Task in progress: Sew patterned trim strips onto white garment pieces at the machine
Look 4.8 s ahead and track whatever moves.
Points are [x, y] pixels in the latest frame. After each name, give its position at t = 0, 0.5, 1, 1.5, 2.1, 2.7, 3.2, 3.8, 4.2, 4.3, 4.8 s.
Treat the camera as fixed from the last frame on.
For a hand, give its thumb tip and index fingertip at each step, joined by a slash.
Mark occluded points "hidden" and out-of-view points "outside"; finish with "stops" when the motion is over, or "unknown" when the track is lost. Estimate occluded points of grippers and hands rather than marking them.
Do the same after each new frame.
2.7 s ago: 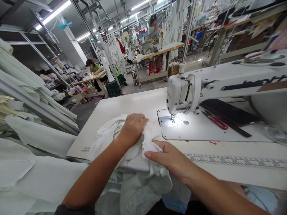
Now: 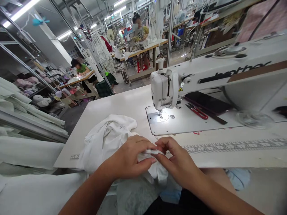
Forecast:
white garment with patterned trim: [119, 152] [119, 152] [117, 154] [109, 156] [93, 120] [114, 129] [121, 118] [122, 119] [124, 117] [123, 116] [124, 115]
left hand: [154, 157]/[158, 150] [151, 152]/[152, 156] [145, 160]/[151, 158] [135, 166]/[120, 153] [76, 98]/[68, 87] [154, 126]/[156, 122] [155, 109]/[158, 108] [158, 124]/[162, 125] [156, 122]/[159, 127] [157, 122]/[159, 127] [159, 121]/[161, 124]
right hand: [155, 150]/[157, 148] [156, 158]/[155, 146] [151, 151]/[141, 141] [117, 136]/[116, 134] [120, 92]/[110, 89] [165, 138]/[159, 134] [176, 126]/[167, 123] [173, 126]/[164, 124] [171, 121]/[167, 124] [171, 121]/[166, 125] [173, 120]/[164, 123]

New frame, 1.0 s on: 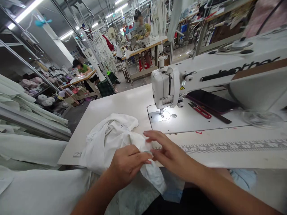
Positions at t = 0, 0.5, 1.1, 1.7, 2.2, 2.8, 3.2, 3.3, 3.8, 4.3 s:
white garment with patterned trim: [117, 152] [110, 155] [94, 119] [115, 128] [122, 117] [123, 119] [125, 116] [124, 116] [125, 114] [125, 113]
left hand: [145, 159]/[151, 157] [136, 165]/[121, 152] [78, 98]/[70, 87] [155, 126]/[157, 121] [156, 108]/[160, 107] [159, 123]/[163, 125] [158, 121]/[160, 126] [158, 121]/[160, 126] [160, 120]/[162, 123] [161, 119]/[163, 121]
right hand: [151, 150]/[142, 140] [118, 135]/[117, 133] [120, 91]/[111, 89] [166, 137]/[160, 133] [178, 126]/[168, 122] [175, 125]/[165, 123] [173, 120]/[168, 124] [173, 121]/[168, 124] [175, 119]/[166, 122] [174, 119]/[174, 127]

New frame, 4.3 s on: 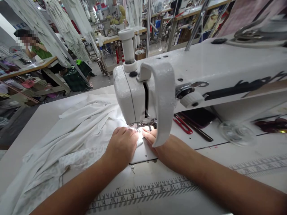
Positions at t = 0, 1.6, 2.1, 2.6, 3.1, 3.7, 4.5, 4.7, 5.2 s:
white garment with patterned trim: [76, 139] [79, 145] [76, 137] [79, 136] [78, 133] [74, 139] [72, 145] [76, 145] [83, 138]
left hand: [134, 138]/[137, 140] [136, 146]/[142, 144] [134, 137]/[139, 134] [132, 135]/[137, 134] [131, 134]/[135, 135] [126, 134]/[133, 131] [134, 140]/[137, 139] [134, 145]/[140, 139] [133, 140]/[139, 134]
right hand: [150, 140]/[151, 153] [156, 143]/[148, 145] [154, 136]/[150, 141] [152, 136]/[155, 146] unknown

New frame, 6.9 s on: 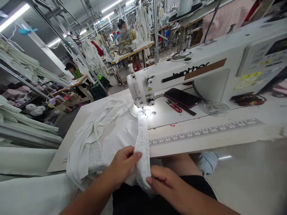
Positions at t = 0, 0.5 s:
left hand: [144, 153]/[140, 161] [151, 174]/[145, 164]
right hand: [147, 177]/[156, 188] [151, 170]/[147, 175]

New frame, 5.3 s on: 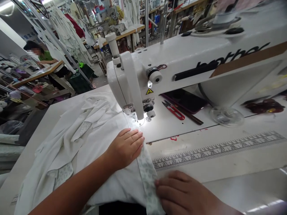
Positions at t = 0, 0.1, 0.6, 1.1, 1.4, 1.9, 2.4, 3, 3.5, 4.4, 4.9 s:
white garment with patterned trim: [90, 152] [89, 150] [88, 152] [85, 155] [86, 154] [90, 144] [91, 135] [92, 152] [80, 176] [89, 170] [88, 167]
left hand: [142, 145]/[147, 140] [139, 139]/[145, 134] [144, 160]/[139, 139] [143, 164]/[147, 151] [145, 164]/[149, 152] [139, 143]/[141, 135] [132, 124]/[133, 122] [145, 202]/[144, 194] outside [103, 150]/[101, 137] [138, 142]/[133, 127]
right hand: [164, 206]/[159, 208] [159, 192]/[158, 195] [154, 182]/[148, 185] [156, 193]/[149, 189] [159, 193]/[149, 189] [157, 168]/[146, 161] [146, 138]/[142, 141] [171, 197]/[153, 188] outside outside outside

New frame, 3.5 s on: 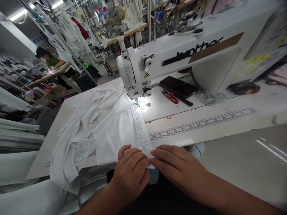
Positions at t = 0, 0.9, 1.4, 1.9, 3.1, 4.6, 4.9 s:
white garment with patterned trim: [101, 134] [105, 137] [105, 134] [104, 134] [102, 122] [95, 104] [94, 105]
left hand: [145, 164]/[151, 164] [113, 129]/[110, 121] [141, 121]/[137, 111] [138, 116]/[133, 107] [146, 137]/[152, 136] [132, 109]/[132, 112] [133, 108]/[134, 111]
right hand: [161, 167]/[149, 161] [169, 169]/[154, 167] [169, 169]/[159, 166] unknown

